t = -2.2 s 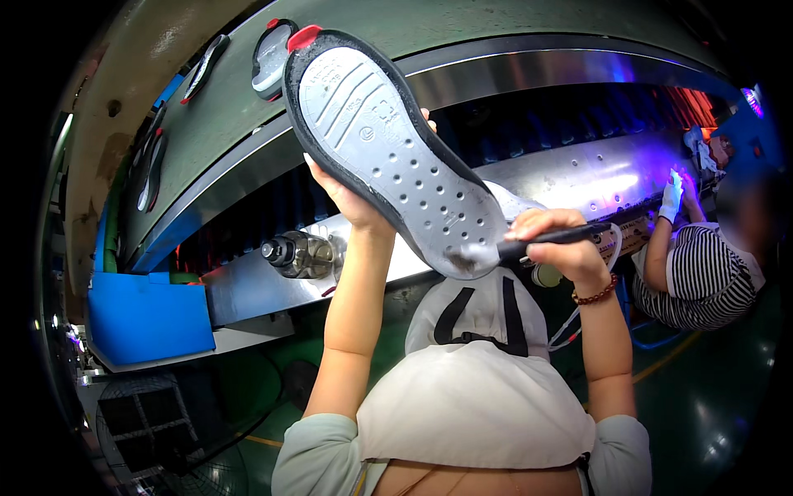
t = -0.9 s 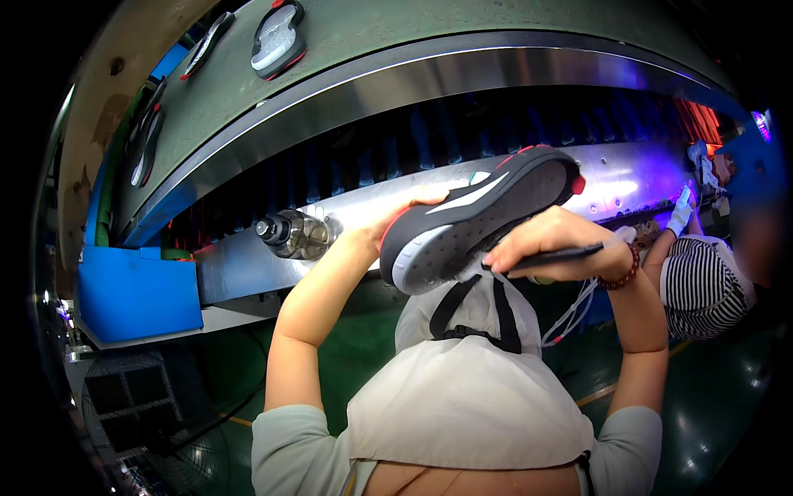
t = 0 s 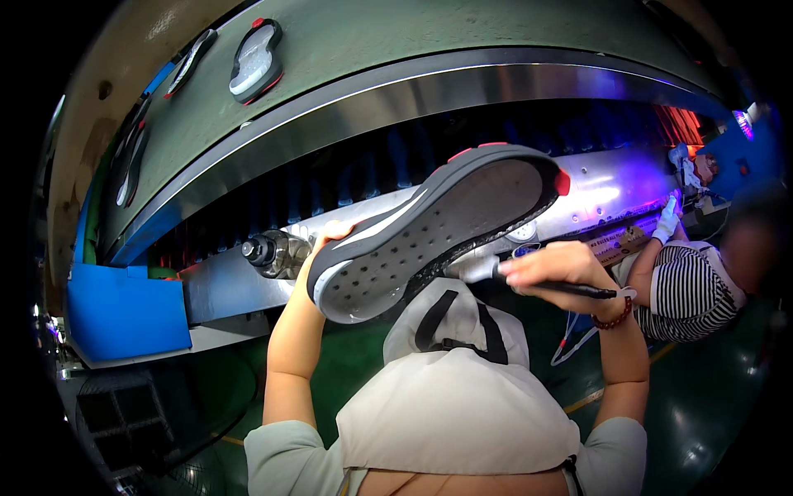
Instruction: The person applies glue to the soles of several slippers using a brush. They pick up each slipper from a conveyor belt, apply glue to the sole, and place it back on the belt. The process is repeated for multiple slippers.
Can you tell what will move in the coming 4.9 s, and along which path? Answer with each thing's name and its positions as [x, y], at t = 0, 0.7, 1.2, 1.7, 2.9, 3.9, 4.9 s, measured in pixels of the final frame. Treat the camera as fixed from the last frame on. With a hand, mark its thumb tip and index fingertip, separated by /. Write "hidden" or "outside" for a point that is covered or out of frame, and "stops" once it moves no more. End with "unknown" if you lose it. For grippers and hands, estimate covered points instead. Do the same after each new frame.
black-handled glue brush with tube: [527, 275] [559, 245] [572, 244] [512, 220] [545, 268] [510, 256] [483, 270]
right hand: [526, 293]/[520, 284] [548, 268]/[543, 255] [561, 258]/[551, 240] [497, 218]/[499, 210] [547, 267]/[547, 260] [514, 257]/[513, 250] [488, 272]/[487, 264]

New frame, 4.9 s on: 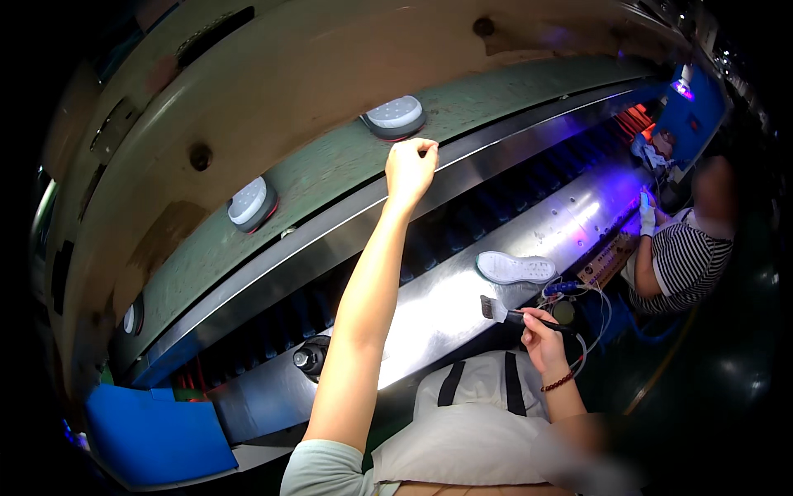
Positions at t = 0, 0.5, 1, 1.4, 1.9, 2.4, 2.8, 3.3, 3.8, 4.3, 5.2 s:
black-handled glue brush with tube: [523, 317] [533, 305] [572, 265] [575, 274] [571, 305] [517, 295] [532, 299] [526, 296] [544, 294] [541, 288] [528, 290]
grey and black sole with red tip: [393, 115] [393, 115] [362, 113] [385, 111] stops
left hand: [434, 146]/[432, 145] [414, 147]/[414, 148] [390, 123]/[315, 127] [414, 119]/[347, 116] [437, 133]/[392, 109] [414, 130]/[407, 131] [412, 126]/[411, 133] [411, 126]/[417, 131] [428, 142]/[434, 175] [457, 265]/[471, 328] [487, 286]/[477, 351]
right hand: [528, 318]/[524, 311] [536, 304]/[533, 300] [575, 266]/[571, 261] [578, 274]/[575, 269] [571, 305]/[570, 299] [515, 297]/[512, 291] [524, 299]/[522, 294] [520, 297]/[517, 292] [545, 285]/[534, 286] [532, 289]/[525, 266] [508, 290]/[506, 284]

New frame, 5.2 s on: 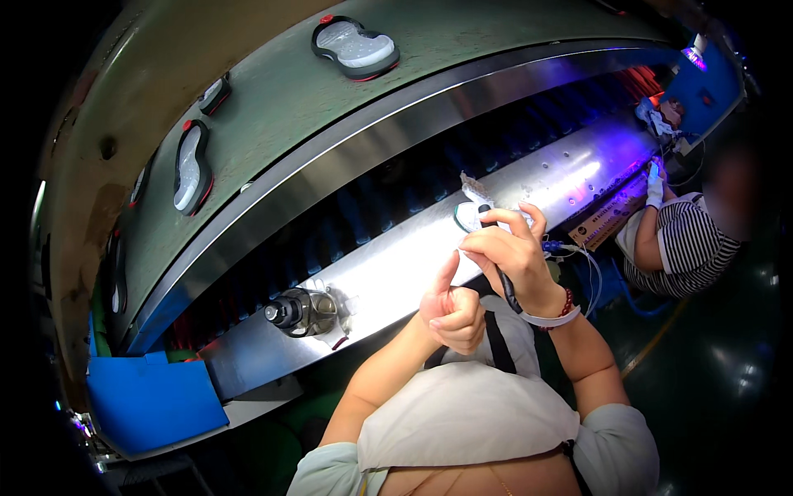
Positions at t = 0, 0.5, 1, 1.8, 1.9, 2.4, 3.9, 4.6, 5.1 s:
black-handled glue brush with tube: [496, 254] [488, 253] [481, 252] [479, 257] [477, 257] [479, 254] [486, 243] [479, 252] [473, 259]
left hand: [447, 247]/[433, 320] [454, 249]/[437, 319] [445, 247]/[433, 319] [446, 247]/[432, 316] [445, 246]/[433, 315] [438, 247]/[434, 315] [435, 242]/[430, 304] stops
right hand: [473, 253]/[469, 246] [471, 252]/[471, 251] [466, 245]/[464, 244] [462, 252]/[461, 251] [463, 253]/[461, 252] [463, 249]/[459, 249] [468, 242]/[468, 238] [460, 251]/[457, 249] [458, 257]/[459, 257]

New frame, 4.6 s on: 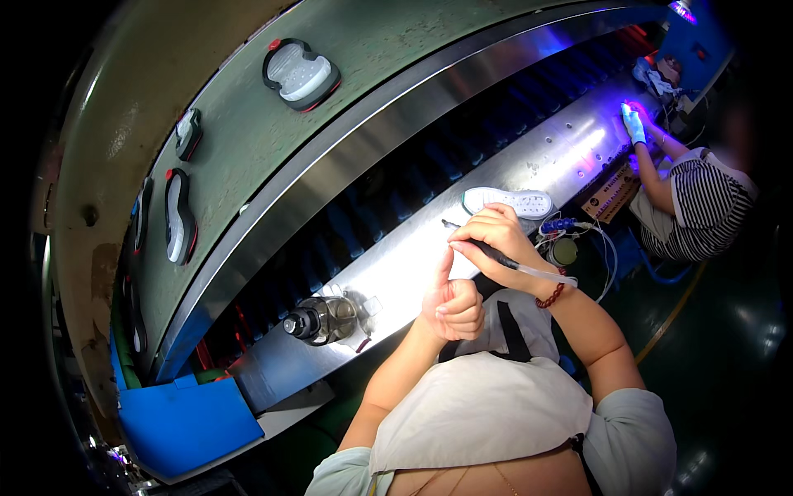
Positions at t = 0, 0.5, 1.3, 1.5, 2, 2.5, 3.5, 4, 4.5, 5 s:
black-handled glue brush with tube: [483, 246] [478, 254] [481, 248] [486, 251] [529, 213] [570, 179] [601, 197] [598, 177] [574, 204] [586, 212]
grey and black sole with red tip: hidden hidden hidden hidden outside outside hidden hidden [444, 106] [431, 108]
left hand: [443, 244]/[438, 308] [446, 246]/[439, 311] [441, 246]/[437, 312] [450, 245]/[440, 307] [500, 214]/[482, 256] outside outside outside [418, 179]/[394, 192] [427, 205]/[420, 159]
right hand: [463, 247]/[460, 245] [461, 254]/[463, 253] [458, 251]/[458, 250] [466, 252]/[464, 250] [518, 207]/[518, 203] [555, 166]/[548, 171] [602, 220]/[591, 218] [611, 174]/[586, 168] [575, 208]/[573, 197] [587, 217]/[587, 204]

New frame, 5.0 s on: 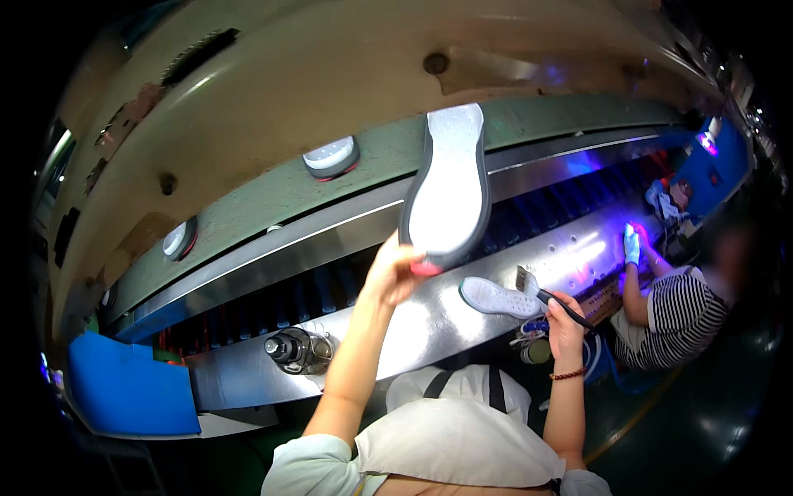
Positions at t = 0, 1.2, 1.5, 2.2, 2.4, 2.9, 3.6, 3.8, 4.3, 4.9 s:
black-handled glue brush with tube: [551, 299] [445, 279] [444, 273] [463, 278] [467, 306] [479, 305] [502, 308] [516, 333] [506, 305] [488, 327]
grey and black sole with red tip: [446, 188] [441, 332] [445, 332] [439, 326] [443, 328] [421, 317] [384, 291] [376, 289] [391, 258] [399, 238]
left hand: [421, 252]/[426, 222] [376, 332]/[421, 291] [382, 324]/[426, 292] [365, 313]/[409, 277] [370, 311]/[423, 272] [346, 314]/[402, 263] [308, 309]/[345, 249] [301, 302]/[343, 239] [312, 285]/[360, 232] [381, 304]/[408, 270]
right hand: [551, 303]/[554, 293] [446, 280]/[437, 272] [442, 277]/[435, 269] [458, 293]/[450, 281] [458, 320]/[449, 307] [473, 320]/[464, 309] [501, 330]/[492, 320] [511, 338]/[503, 329] [515, 308]/[504, 297] [493, 329]/[484, 316]

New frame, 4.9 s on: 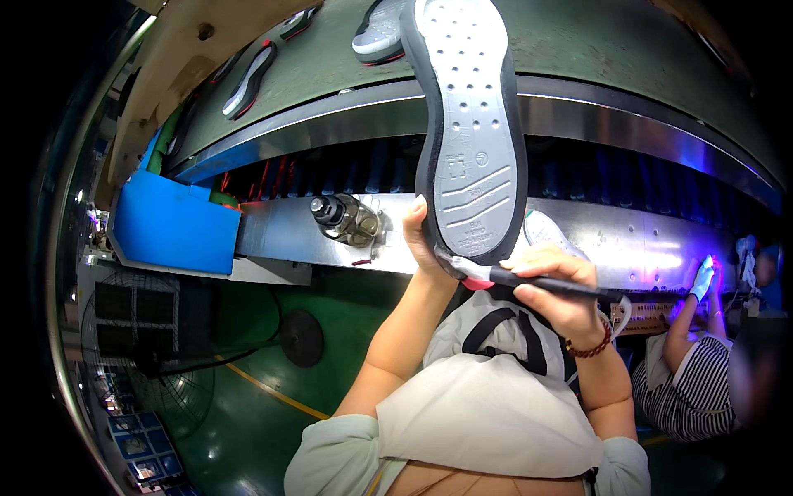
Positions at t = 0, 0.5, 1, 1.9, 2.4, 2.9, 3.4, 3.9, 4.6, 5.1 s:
black-handled glue brush with tube: [520, 279] [535, 264] [540, 261] [575, 298] [596, 259] [576, 252] [580, 206] [599, 209] [581, 256] [592, 287]
grey and black sole with red tip: [471, 136] [481, 130] [491, 129] [532, 243] [523, 229] [519, 218] [550, 243] [541, 249] [522, 210] [495, 177]
left hand: [421, 199]/[467, 174] [417, 180]/[455, 154] [412, 170]/[454, 148] [484, 213]/[510, 221] [454, 215]/[486, 217] [473, 187]/[531, 190] [499, 203]/[556, 211] [485, 208]/[559, 220] [455, 187]/[525, 172] [417, 167]/[505, 135]
right hand: [524, 285]/[522, 265] [532, 277]/[529, 258] [534, 282]/[530, 265] [564, 311]/[555, 299] [586, 279]/[578, 268] [571, 259]/[571, 242] [566, 205]/[570, 193] [582, 221]/[581, 210] [569, 270]/[566, 255] [583, 304]/[580, 287]

